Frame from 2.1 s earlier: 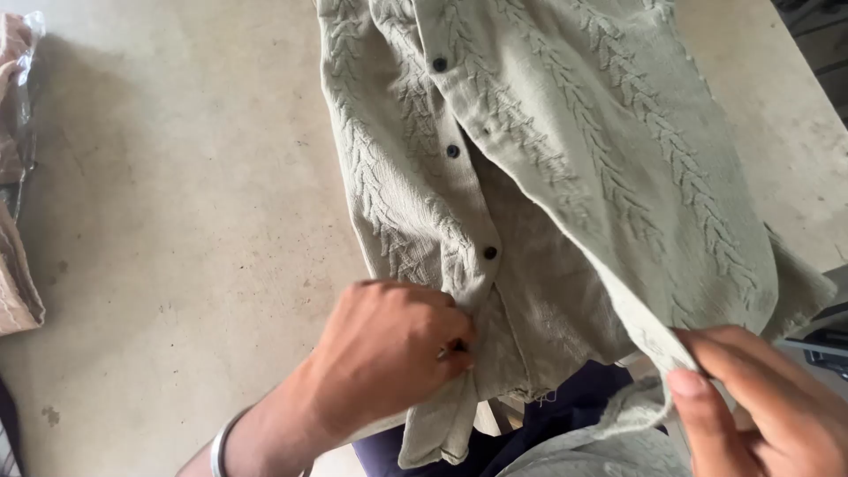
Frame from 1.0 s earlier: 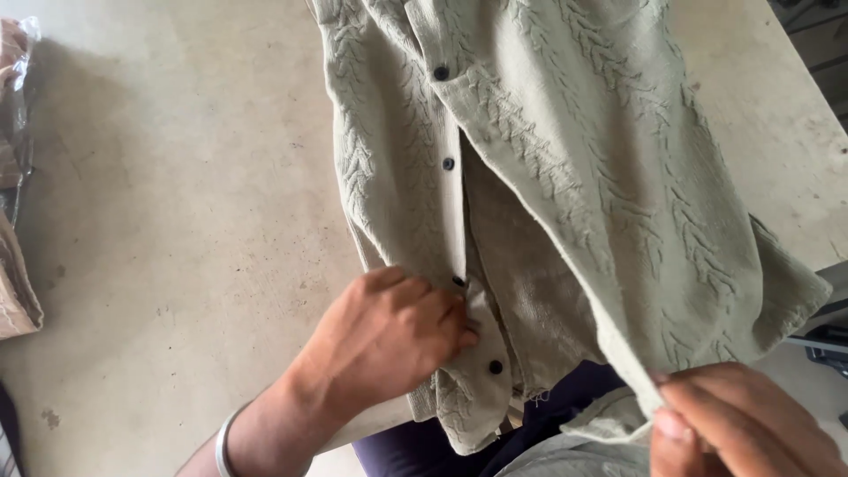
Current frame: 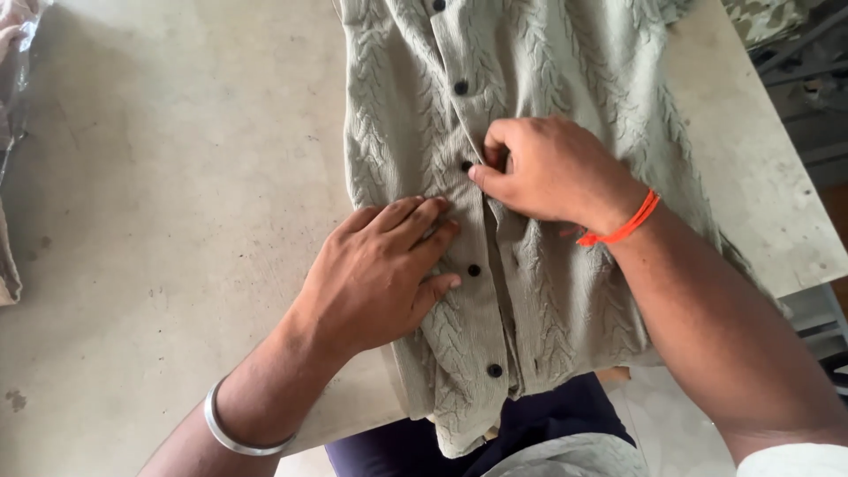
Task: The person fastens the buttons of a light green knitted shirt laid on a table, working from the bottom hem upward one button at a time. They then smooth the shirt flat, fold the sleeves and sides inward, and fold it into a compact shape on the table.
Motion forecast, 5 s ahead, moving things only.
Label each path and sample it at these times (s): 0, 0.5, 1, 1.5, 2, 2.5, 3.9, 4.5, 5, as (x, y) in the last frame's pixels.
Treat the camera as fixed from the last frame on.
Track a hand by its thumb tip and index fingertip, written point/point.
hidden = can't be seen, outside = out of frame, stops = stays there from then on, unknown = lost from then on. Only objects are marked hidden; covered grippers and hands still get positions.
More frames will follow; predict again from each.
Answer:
light green knitted shirt: (510, 179) (509, 166) (512, 160) (510, 165) (513, 167) stops
left hand: (460, 281)/(451, 224) (445, 257)/(428, 262) (445, 273)/(437, 265) (452, 271)/(444, 261) (456, 272)/(440, 262) (461, 268)/(449, 257) (459, 266)/(455, 256) (452, 257)/(451, 252) (444, 261)/(447, 258)
right hand: (473, 175)/(505, 170) (466, 262)/(481, 265) (480, 251)/(494, 260) (469, 248)/(506, 252) (486, 270)/(506, 276) (482, 261)/(494, 266) (493, 264)/(487, 263) (459, 268)/(476, 257) (472, 275)/(471, 255)

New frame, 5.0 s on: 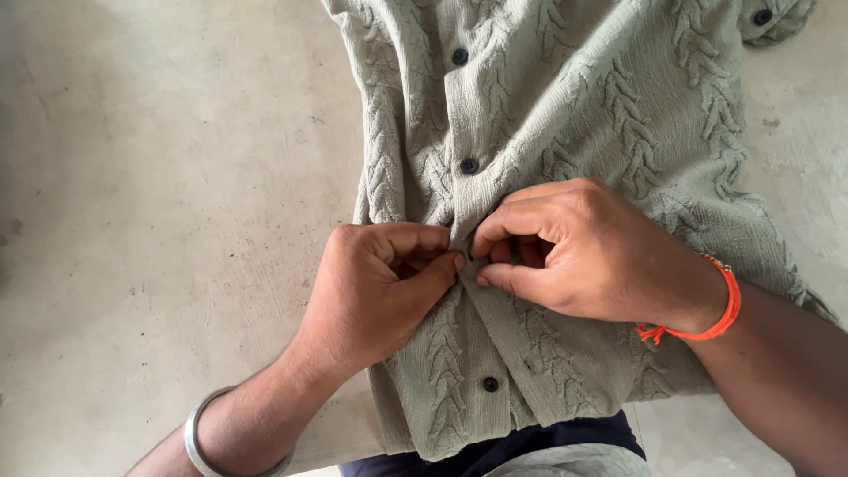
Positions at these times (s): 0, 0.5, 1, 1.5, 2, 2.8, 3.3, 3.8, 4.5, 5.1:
light green knitted shirt: (538, 162) (537, 156) (543, 156) (541, 163) (538, 166) (527, 173) (537, 168) (532, 167) (559, 166) (562, 175)
left hand: (455, 260)/(457, 256) (455, 260)/(451, 241) (450, 241)/(442, 206) (453, 252)/(468, 216) (449, 253)/(460, 234) (453, 251)/(453, 231) (452, 262)/(450, 258) (456, 258)/(463, 215) (443, 261)/(462, 231) (441, 263)/(452, 238)
right hand: (487, 277)/(486, 254) (484, 267)/(491, 252) (473, 275)/(476, 228) (487, 254)/(499, 239) (484, 245)/(486, 224) (483, 238)/(486, 222) (489, 233)/(494, 226) (482, 234)/(483, 224) (482, 239)/(486, 228) (478, 243)/(476, 230)

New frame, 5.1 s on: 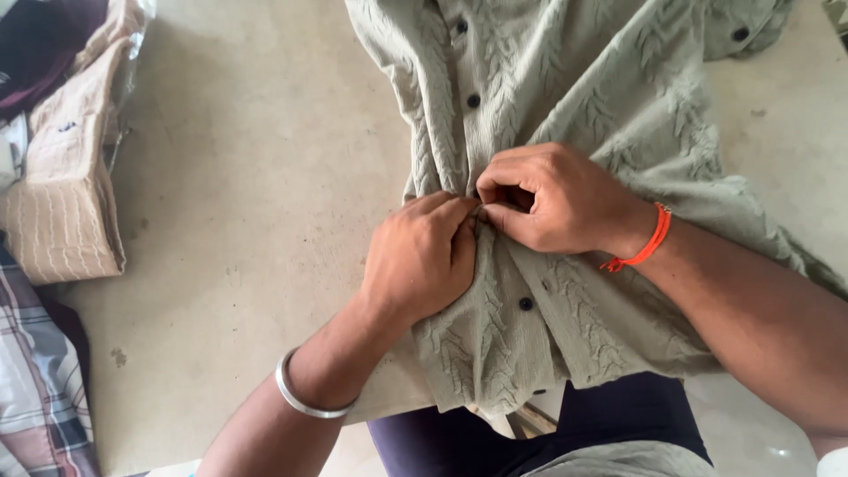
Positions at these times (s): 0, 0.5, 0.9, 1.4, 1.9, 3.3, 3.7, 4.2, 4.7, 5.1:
light green knitted shirt: (554, 146) (557, 144) (549, 126) (535, 161) (524, 144) (546, 132) (546, 132) (546, 132) (546, 132) (556, 133)
left hand: (464, 225)/(473, 208) (470, 228)/(479, 211) (436, 211)/(422, 129) (327, 140)/(331, 121) (465, 252)/(474, 194) (380, 210)/(402, 139) (388, 212)/(408, 144) (389, 214)/(407, 147) (391, 204)/(416, 143) (468, 219)/(460, 180)
right hand: (492, 206)/(490, 195) (492, 214)/(496, 201) (530, 207)/(533, 202) (576, 233)/(589, 156) (544, 96)/(547, 38) (575, 466)/(587, 471) (584, 460)/(586, 454) (569, 462)/(574, 457) (597, 473)/outside (583, 378)/(594, 331)

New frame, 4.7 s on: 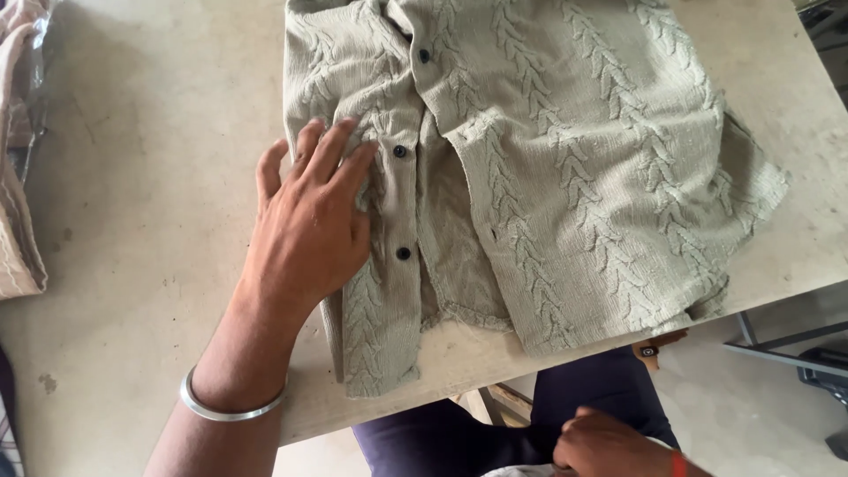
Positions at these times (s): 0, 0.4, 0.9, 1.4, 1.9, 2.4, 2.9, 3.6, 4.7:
light green knitted shirt: (510, 133) (519, 135) (521, 154) (526, 164) (508, 140) (517, 149) (520, 155) stops
left hand: (344, 212)/(369, 146) (427, 229)/(418, 187) (421, 224)/(417, 214) (456, 272)/(447, 262) (437, 241)/(430, 235) (444, 241)/(441, 236) (447, 243)/(441, 239) (430, 232)/(421, 234) (439, 228)/(434, 235)
right hand: (567, 476)/outside (547, 398)/(559, 346) (561, 367)/(560, 332) (548, 425)/(545, 367) (463, 226)/(497, 207) (489, 223)/(523, 222) (481, 239)/(500, 236) (494, 231)/(490, 218) (476, 237)/(465, 229)

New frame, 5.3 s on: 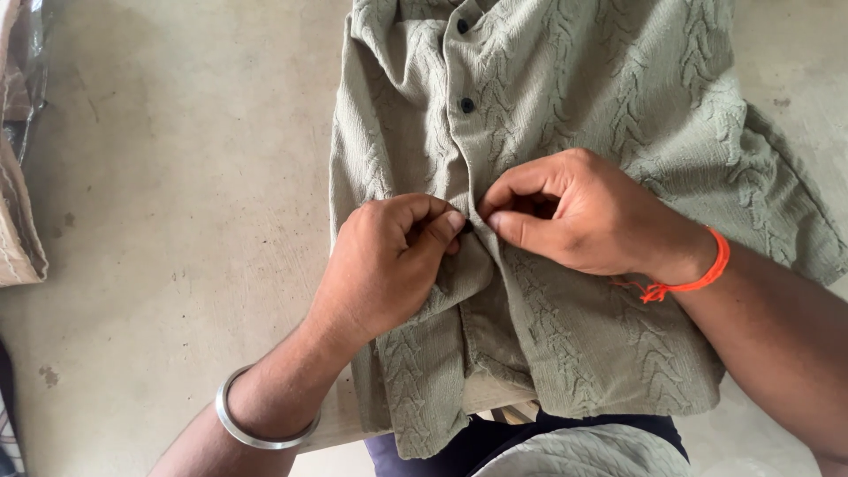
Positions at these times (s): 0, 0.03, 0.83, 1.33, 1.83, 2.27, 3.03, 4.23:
left hand: (454, 218)/(452, 232) (454, 218)/(453, 232) (456, 221)/(451, 228) (463, 224)/(459, 232) (462, 222)/(452, 234) (462, 236)/(453, 245) (463, 230)/(452, 240) (473, 240)/(467, 245)
right hand: (494, 226)/(486, 224) (492, 228)/(485, 224) (475, 242)/(485, 219) (482, 244)/(475, 232) (500, 229)/(488, 224) (507, 223)/(495, 219) (497, 243)/(491, 235) (481, 238)/(482, 223)

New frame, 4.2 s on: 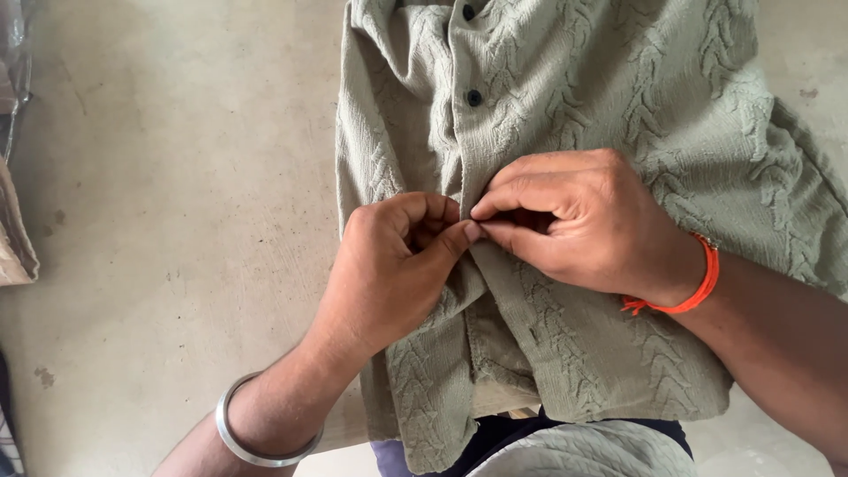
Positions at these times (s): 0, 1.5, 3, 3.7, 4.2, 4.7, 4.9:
light green knitted shirt: (551, 138) (553, 147) (553, 149) (552, 146) (558, 151) stops
left hand: (474, 229)/(468, 235) (465, 220)/(473, 216) (472, 225)/(469, 238) (470, 224)/(466, 240) (458, 216)/(465, 226) (464, 228)/(464, 218) (464, 228)/(464, 221)
right hand: (482, 227)/(484, 212) (489, 232)/(500, 205) (498, 232)/(489, 222) (524, 227)/(494, 220) (484, 238)/(489, 218) (473, 242)/(483, 221) (474, 243)/(484, 223)

